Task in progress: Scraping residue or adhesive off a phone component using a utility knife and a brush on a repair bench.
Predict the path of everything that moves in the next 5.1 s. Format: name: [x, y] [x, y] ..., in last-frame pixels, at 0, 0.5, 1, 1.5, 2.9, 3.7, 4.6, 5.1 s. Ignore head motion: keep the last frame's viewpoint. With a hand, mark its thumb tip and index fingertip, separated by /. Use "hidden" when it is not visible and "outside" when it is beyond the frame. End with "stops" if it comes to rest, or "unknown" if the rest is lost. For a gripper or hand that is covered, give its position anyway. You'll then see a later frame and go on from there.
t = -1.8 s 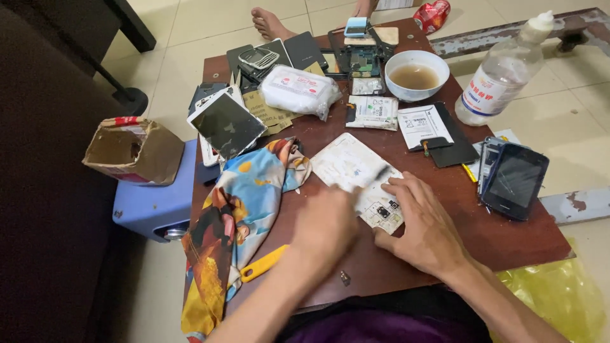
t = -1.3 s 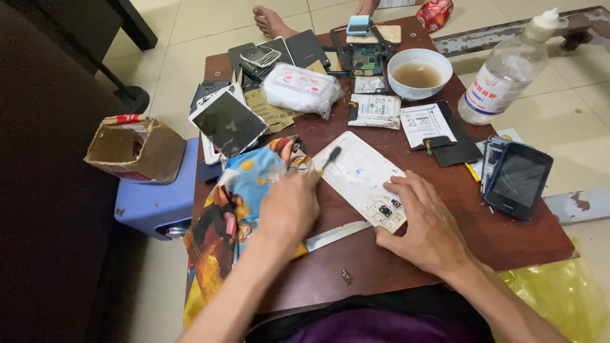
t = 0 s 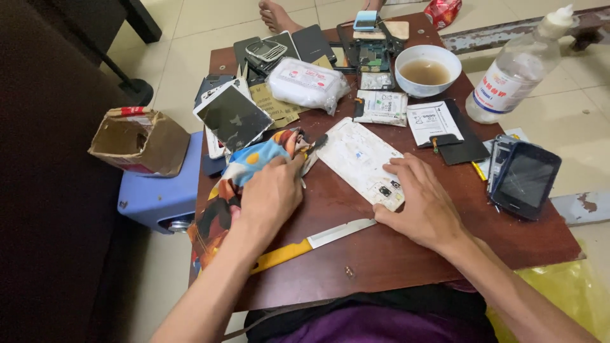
yellow and black toothbrush: [305, 155] [342, 187] [316, 153] [384, 169] [421, 146] stops
colorful patterned cloth: [232, 195] [232, 195] [232, 195] [232, 195] [220, 209] [242, 210] [246, 229] [269, 197]
left hand: [293, 173]/[301, 164] [327, 202]/[342, 194] [308, 166]/[322, 160] [354, 186]/[357, 181] [291, 167]/[280, 161] [321, 163]/[321, 165] [315, 194]/[315, 185] [329, 147]/[328, 146]
right hand: [373, 211]/[387, 169] [370, 207]/[383, 166] [374, 204]/[389, 154] [384, 162]/[375, 171] [348, 200]/[358, 147] [337, 193]/[358, 146] stops

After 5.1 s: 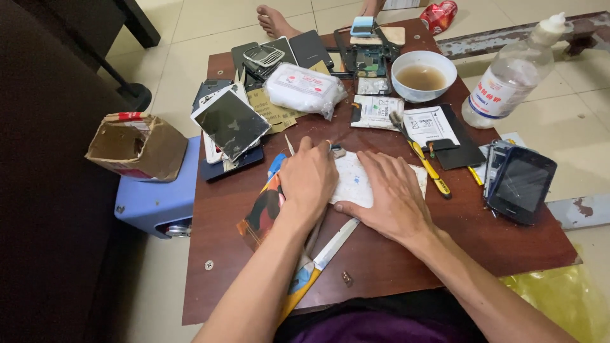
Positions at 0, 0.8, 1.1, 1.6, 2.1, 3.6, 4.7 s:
colorful patterned cloth: [267, 208] [269, 211] [285, 210] [268, 206] [259, 212] [291, 209] [280, 212]
left hand: [327, 156]/[326, 154] [333, 167]/[334, 163] [359, 156]/[352, 169] [320, 163]/[322, 166] [325, 162]/[318, 160] [361, 167]/[366, 166] [342, 164]/[345, 167]
right hand: [337, 204]/[360, 153] [337, 206]/[359, 152] [352, 206]/[361, 148] [342, 207]/[370, 146] [340, 210]/[369, 145] [362, 213]/[391, 161] [362, 212]/[392, 164]

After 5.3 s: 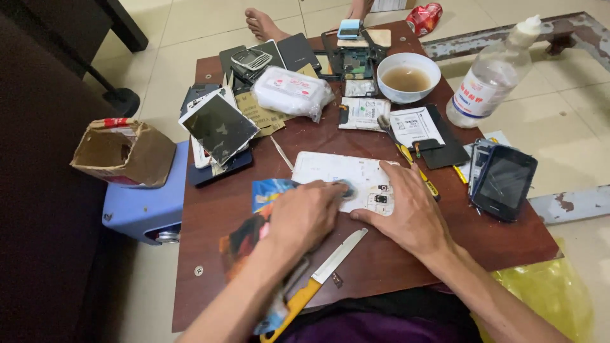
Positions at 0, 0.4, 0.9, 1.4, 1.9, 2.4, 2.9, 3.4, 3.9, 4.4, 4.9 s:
white tablet back panel: [345, 181] [339, 173] [340, 175] [338, 175] [337, 176] [337, 169] [335, 172] [343, 172] [338, 172] [338, 172] [330, 163]
colorful patterned cloth: [254, 231] [251, 236] [229, 246] [226, 249] [267, 251] [278, 230] [283, 220] [271, 211] [283, 211] [288, 203] [285, 196]
left hand: [331, 200]/[341, 193] [323, 194]/[333, 189] [292, 192]/[294, 192] [296, 196]/[295, 193] [346, 212]/[344, 209] [351, 191]/[354, 191] [361, 181]/[347, 174] [348, 172]/[322, 159] [358, 164]/[339, 164] [356, 158]/[338, 156] [352, 157]/[333, 148]
right hand: [354, 216]/[382, 165] [355, 212]/[380, 165] [356, 210]/[381, 166] [356, 211]/[380, 166] [356, 213]/[379, 166] [362, 214]/[378, 165] [355, 213]/[376, 167] [354, 212]/[379, 166] [354, 213]/[379, 165] [356, 215]/[379, 167] [365, 204]/[367, 186]

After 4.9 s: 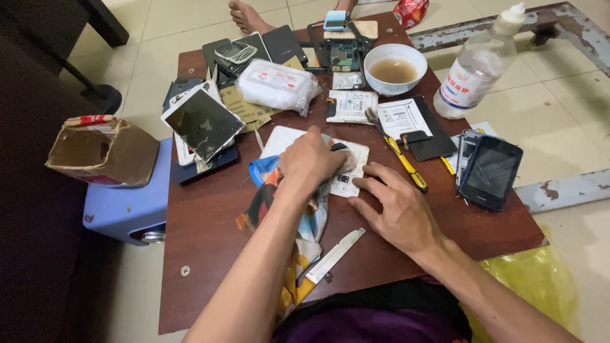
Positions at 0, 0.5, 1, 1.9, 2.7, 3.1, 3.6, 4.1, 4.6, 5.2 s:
colorful patterned cloth: [272, 195] [282, 192] [284, 190] [284, 189] [281, 188] [281, 192] [281, 195] [281, 195] [301, 224] [298, 225]
left hand: [338, 154]/[320, 145] [357, 154]/[342, 150] [346, 143]/[332, 146] [359, 155]/[340, 147] [354, 151]/[337, 145] [356, 158]/[340, 149] [351, 162]/[340, 153] [351, 159]/[340, 152] [344, 190]/[342, 164] [345, 190]/[343, 171]
right hand: [352, 201]/[353, 183] [350, 201]/[353, 189] [350, 201]/[351, 188] [351, 202]/[351, 188] [350, 203]/[373, 152] [351, 204]/[371, 154] [351, 202]/[375, 150] [350, 201]/[376, 149] [351, 199]/[369, 149] [348, 202]/[362, 144]

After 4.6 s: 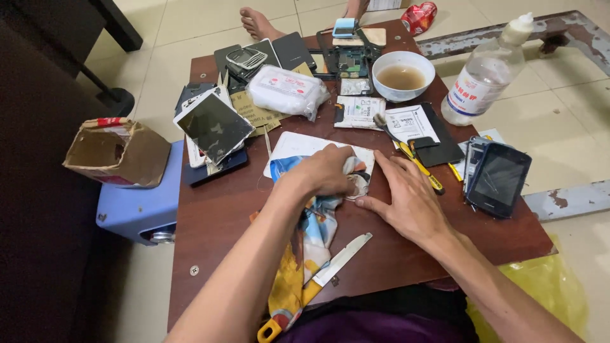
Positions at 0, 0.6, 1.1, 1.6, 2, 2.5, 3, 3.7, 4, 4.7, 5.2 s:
white tablet back panel: [318, 163] [319, 163] [317, 166] [316, 163] [317, 160] [318, 163] [318, 163] [312, 160] [320, 155] [324, 156] [338, 147]
colorful patterned cloth: [310, 224] [306, 225] [312, 230] [273, 218] [279, 212] [254, 215] [243, 229] [228, 237] [228, 237] [228, 237] [210, 245]
left hand: [352, 192]/[351, 167] [354, 192]/[351, 173] [351, 188]/[347, 168] [343, 181]/[331, 166] [352, 184]/[355, 177] [324, 181]/[328, 174] [309, 183]/[306, 177] [334, 198]/[324, 176] [348, 202]/[330, 174] [354, 209]/[347, 175] [292, 205]/[269, 180]
right hand: [359, 200]/[378, 151] [357, 203]/[372, 146] [359, 203]/[368, 155] [357, 189]/[362, 150] [357, 190]/[364, 147] [357, 189]/[364, 148] [356, 189]/[365, 147] [354, 158]/[377, 148] [344, 164]/[353, 154] [366, 163]/[363, 161] [364, 165]/[366, 149]

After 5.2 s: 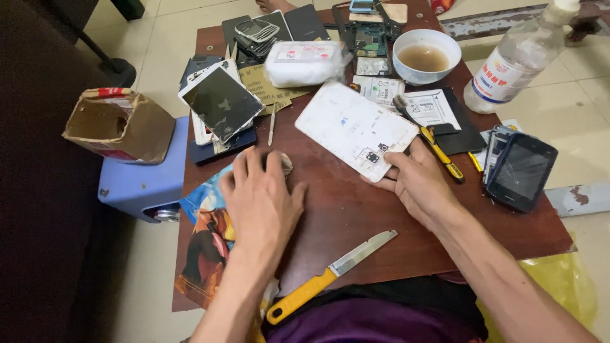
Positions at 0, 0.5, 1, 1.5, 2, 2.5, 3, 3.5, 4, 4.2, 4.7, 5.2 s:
white tablet back panel: [356, 131] [348, 121] [351, 127] [350, 127] [347, 128] [351, 129] [349, 127] [346, 127] [341, 137] [341, 136] [338, 144] [337, 145]
colorful patterned cloth: [217, 229] [262, 211] [247, 217] [245, 214] [240, 219] [217, 219] [224, 206] stops
yellow-handled knife: [332, 273] [332, 273] [332, 273] [332, 273] [332, 273] [332, 273] [332, 273] [326, 257] [282, 185] [289, 186] [295, 168] [296, 168]
left hand: [303, 190]/[280, 164] [364, 164]/[363, 158] [337, 168]/[339, 169] [341, 171]/[346, 166] [339, 178]/[348, 173] [291, 146]/[291, 133] [317, 251]/[304, 229] [341, 252]/[330, 230] [291, 185]/[307, 169] [320, 167]/[325, 171] [348, 168]/[338, 168] [351, 168]/[340, 167]
right hand: [384, 152]/[386, 134] [371, 152]/[370, 132] [371, 155]/[377, 129] [369, 155]/[379, 128] [367, 153]/[377, 126] [377, 143]/[382, 131] [374, 152]/[376, 143] [369, 149]/[373, 140] [376, 147]/[373, 142] [377, 144]/[375, 143] [377, 152]/[376, 154] [377, 152]/[376, 156]

